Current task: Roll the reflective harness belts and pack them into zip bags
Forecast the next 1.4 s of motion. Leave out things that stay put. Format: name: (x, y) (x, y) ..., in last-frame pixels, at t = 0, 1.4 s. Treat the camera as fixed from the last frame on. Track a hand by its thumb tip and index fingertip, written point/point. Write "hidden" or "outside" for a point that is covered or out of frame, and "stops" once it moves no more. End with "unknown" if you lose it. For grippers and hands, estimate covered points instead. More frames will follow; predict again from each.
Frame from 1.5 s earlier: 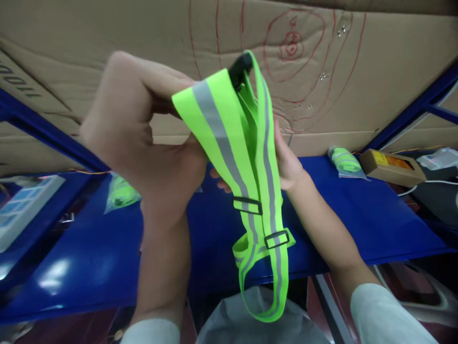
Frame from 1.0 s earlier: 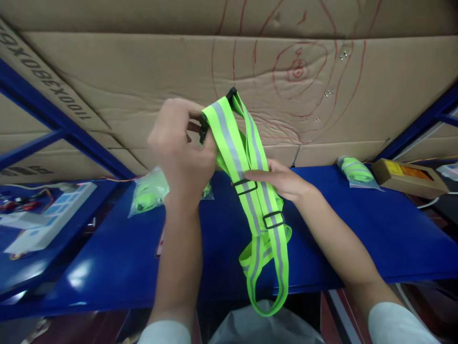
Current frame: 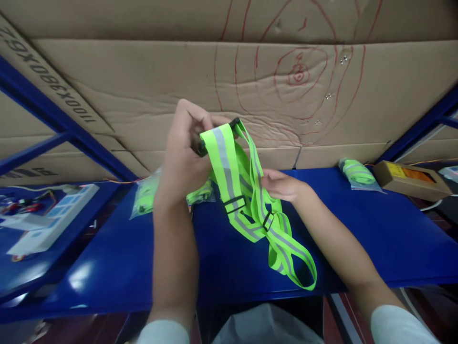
neon green reflective harness belt: (254, 199) (276, 207)
left hand: (246, 148)/(212, 135) (287, 187)/(294, 150)
right hand: (260, 180)/(240, 184) (291, 134)/(247, 156)

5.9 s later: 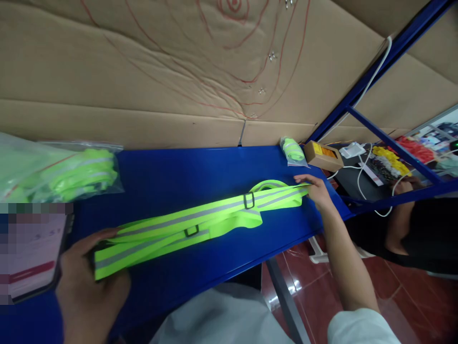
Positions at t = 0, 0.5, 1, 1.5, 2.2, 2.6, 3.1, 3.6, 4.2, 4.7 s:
neon green reflective harness belt: (218, 216) (216, 220) (221, 216) (220, 215) (214, 221) (213, 223) (200, 227) (214, 224) (226, 217) (229, 203)
left hand: (126, 263)/(123, 231) (120, 264)/(116, 229) (122, 262)/(120, 229) (123, 262)/(121, 228) (122, 264)/(118, 228) (124, 263)/(119, 229) (114, 265)/(110, 229) (121, 264)/(129, 231) (107, 264)/(115, 225) (117, 228)/(119, 215)
right hand: (304, 189)/(295, 178) (301, 191)/(299, 183) (310, 183)/(309, 183) (303, 179)/(303, 181) (300, 198)/(295, 194) (291, 200)/(281, 191) (275, 198)/(279, 205) (275, 199)/(275, 192) (166, 254)/(154, 220) (186, 247)/(178, 214)

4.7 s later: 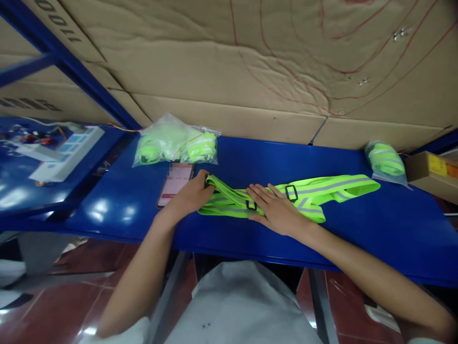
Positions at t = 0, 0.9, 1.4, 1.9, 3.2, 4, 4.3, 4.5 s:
neon green reflective harness belt: (290, 196) (303, 189) (293, 190) (293, 191) (311, 193) (313, 199) stops
left hand: (212, 186)/(213, 178) (234, 202)/(232, 172) (235, 201)/(239, 177) (243, 191)/(240, 184) (233, 179)/(231, 160) (236, 183)/(241, 172) stops
right hand: (249, 218)/(247, 191) (275, 195)/(272, 194) (289, 192)/(273, 188) (293, 180)/(286, 179) (273, 189)/(270, 185) (271, 193)/(271, 189) (271, 195)/(270, 188) (267, 190)/(266, 184)

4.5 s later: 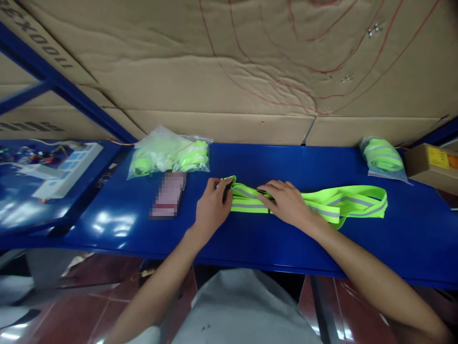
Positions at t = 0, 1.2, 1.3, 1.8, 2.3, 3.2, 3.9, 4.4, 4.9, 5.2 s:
neon green reflective harness belt: (306, 201) (297, 203) (297, 202) (301, 205) (298, 203) (297, 210) (276, 205) (276, 201) (276, 193) (274, 190)
left hand: (229, 190)/(231, 178) (224, 186)/(222, 173) (225, 187)/(223, 174) (226, 190)/(228, 177) (230, 190)/(216, 176) (224, 183)/(237, 170) (236, 185)/(239, 177) (235, 181)/(238, 174) (236, 182)/(241, 172) (236, 185)/(249, 175)
right hand: (258, 194)/(257, 188) (248, 185)/(246, 184) (247, 183)/(246, 183) (260, 195)/(256, 186) (262, 204)/(252, 189) (254, 229)/(248, 201) (284, 212)/(287, 209) (289, 204)/(298, 206) (296, 183)/(308, 190) (301, 208)/(306, 188)

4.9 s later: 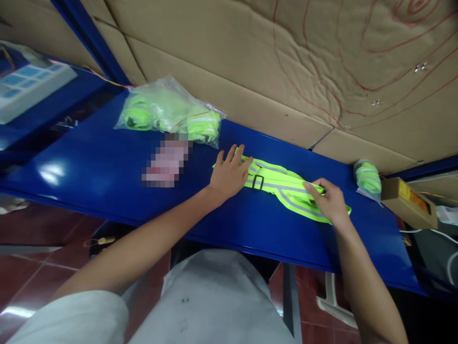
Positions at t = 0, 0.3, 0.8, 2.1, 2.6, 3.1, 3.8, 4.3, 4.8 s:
neon green reflective harness belt: (283, 188) (281, 186) (284, 187) (279, 190) (279, 189) (274, 188) (287, 193) stops
left hand: (246, 168)/(252, 159) (245, 171)/(258, 165) (248, 172)/(258, 166) (253, 172)/(252, 166) (252, 170)/(252, 166) (252, 170)/(250, 165) (252, 169)/(249, 165) (235, 162)/(246, 140) (245, 163)/(246, 162)
right hand: (305, 184)/(311, 192) (302, 207)/(308, 190) (331, 205)/(330, 200) (302, 204)/(302, 203) (294, 200)/(292, 180) (274, 191)/(274, 175) (263, 187)/(258, 171) (258, 187)/(250, 172) (257, 187)/(250, 172)

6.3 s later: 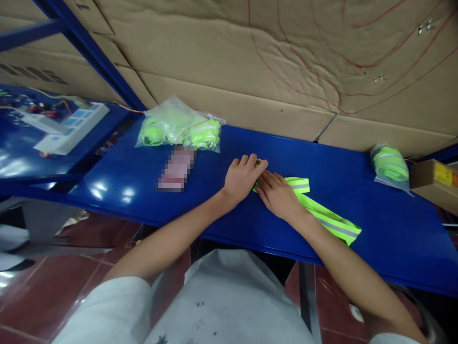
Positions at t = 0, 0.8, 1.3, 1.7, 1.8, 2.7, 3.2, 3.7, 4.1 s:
neon green reflective harness belt: (302, 198) (294, 195) (297, 196) (299, 196) (296, 194) (273, 180) (278, 180) (277, 181) (268, 183)
left hand: (257, 168)/(260, 166) (260, 173)/(260, 160) (273, 174)/(281, 163) (281, 182)/(290, 175) (278, 184)/(280, 168) (264, 177)/(273, 163) (276, 182)/(291, 171) (270, 179)/(284, 167) (267, 185)/(281, 178)
right hand: (258, 188)/(256, 175) (271, 198)/(268, 179) (268, 202)/(268, 185) (268, 202)/(271, 195) (268, 203)/(272, 194) (273, 202)/(267, 188) (269, 203)/(269, 194) (268, 205)/(267, 191) (274, 203)/(268, 191)

